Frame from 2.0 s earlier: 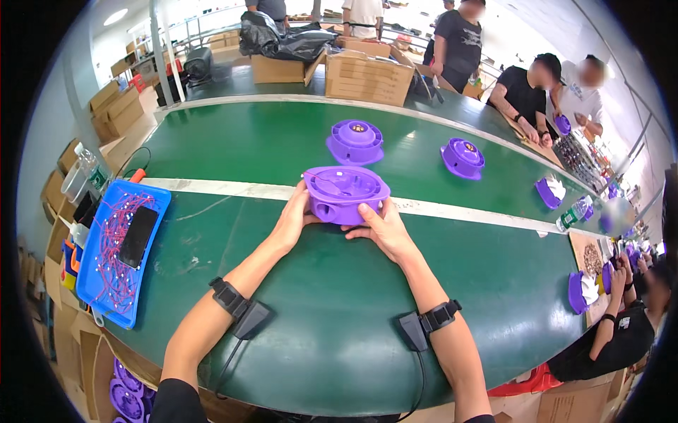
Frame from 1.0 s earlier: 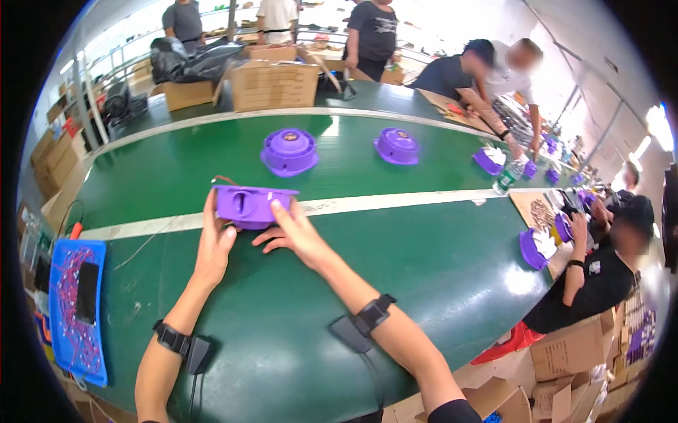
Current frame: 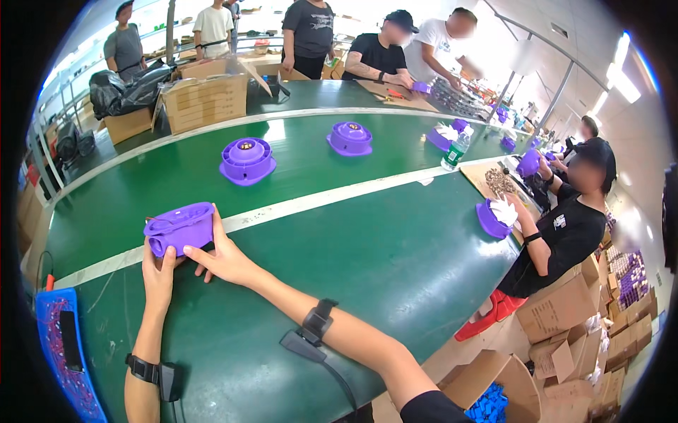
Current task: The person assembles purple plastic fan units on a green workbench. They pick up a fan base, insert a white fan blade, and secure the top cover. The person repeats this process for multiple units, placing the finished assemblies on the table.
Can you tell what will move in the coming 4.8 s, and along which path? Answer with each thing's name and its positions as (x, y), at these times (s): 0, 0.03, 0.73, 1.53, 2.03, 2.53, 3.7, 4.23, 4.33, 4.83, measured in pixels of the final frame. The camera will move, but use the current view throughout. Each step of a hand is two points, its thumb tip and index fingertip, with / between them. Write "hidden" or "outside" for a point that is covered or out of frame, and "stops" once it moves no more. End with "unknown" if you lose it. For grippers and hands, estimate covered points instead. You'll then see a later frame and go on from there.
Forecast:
purple plastic fan base: (180, 228) (181, 228) (186, 227) (177, 227) (177, 228) (178, 228) (152, 185) (179, 180) (229, 176) (229, 176)
left hand: (168, 247)/(154, 224) (167, 246)/(154, 224) (166, 247)/(142, 223) (173, 249)/(147, 225) (173, 250)/(150, 227) (173, 250)/(149, 225) (136, 190)/(137, 192) (175, 196)/(154, 176) (184, 209)/(167, 179) (195, 265)/(192, 242)
right hand: (189, 246)/(216, 204) (189, 244)/(216, 204) (226, 209)/(206, 228) (219, 212)/(205, 229) (218, 213)/(204, 229) (218, 212)/(204, 229) (197, 242)/(186, 252) (202, 244)/(190, 253) (204, 243)/(192, 252) (195, 240)/(202, 269)

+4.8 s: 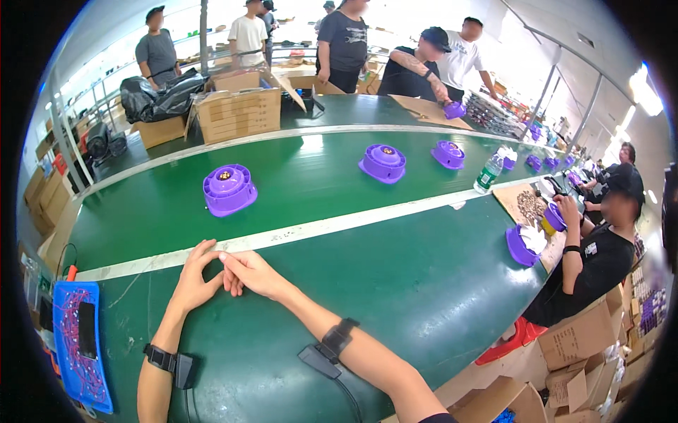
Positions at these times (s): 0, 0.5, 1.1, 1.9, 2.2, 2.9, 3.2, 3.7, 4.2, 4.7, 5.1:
purple plastic fan base: hidden hidden hidden hidden hidden hidden outside (238, 221) (241, 222) (237, 214) (245, 221)
left hand: (222, 275)/(220, 252) (219, 265)/(225, 265) (214, 278)/(220, 273) unknown
right hand: (223, 253)/(229, 281) (221, 259)/(222, 278) (224, 257)/(218, 265) (221, 275)/(210, 270) (253, 238)/(247, 240) (257, 241)/(251, 245) (230, 263)/(223, 266) (288, 200)/(251, 196) (251, 224)/(262, 192) (270, 215)/(279, 182) (279, 203)/(274, 190)

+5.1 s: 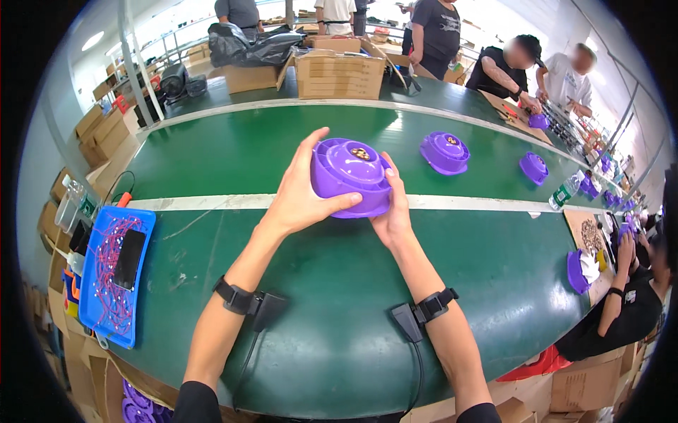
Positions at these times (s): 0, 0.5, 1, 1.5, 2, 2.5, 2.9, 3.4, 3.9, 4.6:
purple plastic fan base: (351, 178) (352, 176) (350, 174) (339, 185) (326, 177) (345, 163) (344, 167) (314, 172) (352, 159) (352, 159)
left hand: (358, 199)/(327, 134) (348, 194)/(333, 143) (345, 196)/(330, 145) (297, 150)/(305, 140) (286, 142)/(314, 155) (313, 154)/(309, 146) (336, 180)/(319, 138) (287, 152)/(285, 158) (305, 172)/(310, 150) outside
right hand: (391, 168)/(381, 155) (383, 167)/(378, 161) (371, 167)/(372, 161) (366, 168)/(364, 158) (344, 191)/(352, 157) (369, 168)/(391, 144) (367, 164)/(369, 152) (368, 184)/(357, 181) (352, 200)/(343, 193) (374, 188)/(367, 188)

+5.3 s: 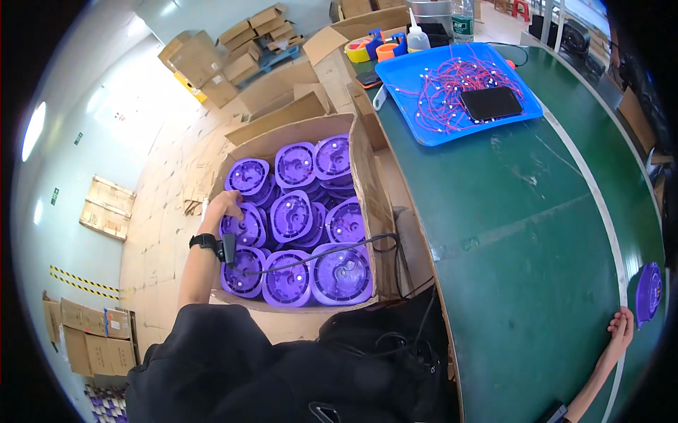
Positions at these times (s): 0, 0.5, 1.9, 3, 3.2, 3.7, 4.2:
purple plastic fan base: (243, 225) (319, 137) hidden hidden hidden hidden hidden
left hand: (238, 218)/(238, 198) (285, 127)/(292, 106) unknown

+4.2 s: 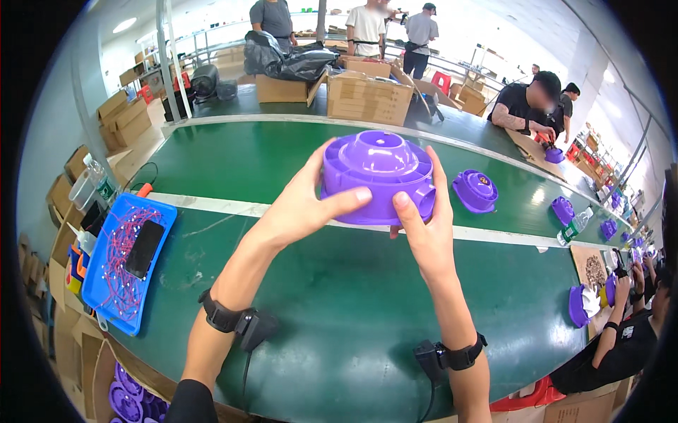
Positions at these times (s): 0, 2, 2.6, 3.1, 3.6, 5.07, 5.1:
purple plastic fan base: (378, 178) (412, 166) stops
purple plastic fan base: hidden outside outside (108, 401) (305, 305) (367, 220) (368, 220)
left hand: (369, 192)/(348, 142) outside/(199, 418) outside/(196, 419) (97, 400)/(97, 387) (306, 335)/(283, 304) (339, 244)/(349, 173) (335, 241)/(345, 173)
right hand: (391, 194)/(427, 154) (389, 213)/(396, 224) (402, 216)/(394, 213) (396, 217)/(387, 210) (384, 236)/(347, 226) (400, 212)/(402, 185) (404, 208)/(403, 185)

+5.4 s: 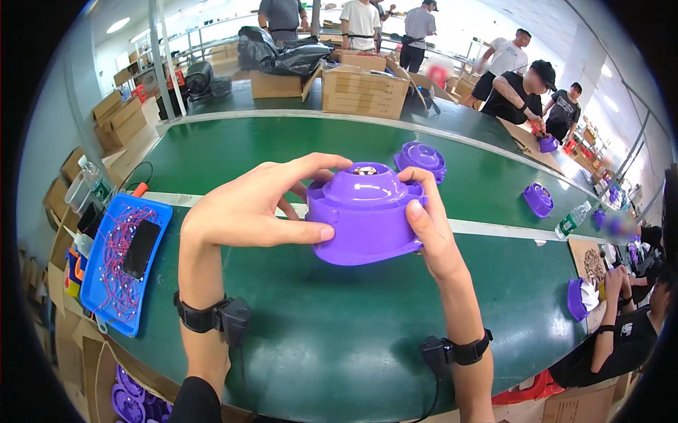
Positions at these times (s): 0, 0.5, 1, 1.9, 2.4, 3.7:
purple plastic fan base: (367, 214) (374, 193) (354, 215) (332, 211) (353, 212) (335, 159)
left hand: (329, 237)/(349, 166) (361, 249)/(363, 122) (321, 252)/(344, 146) (276, 184)/(314, 178) (297, 170)/(330, 172) (322, 172)/(319, 145)
right hand: (405, 201)/(401, 178) (370, 241)/(409, 169) (388, 230)/(394, 166) (408, 200)/(395, 180) (426, 188)/(412, 171) (432, 190)/(426, 182)

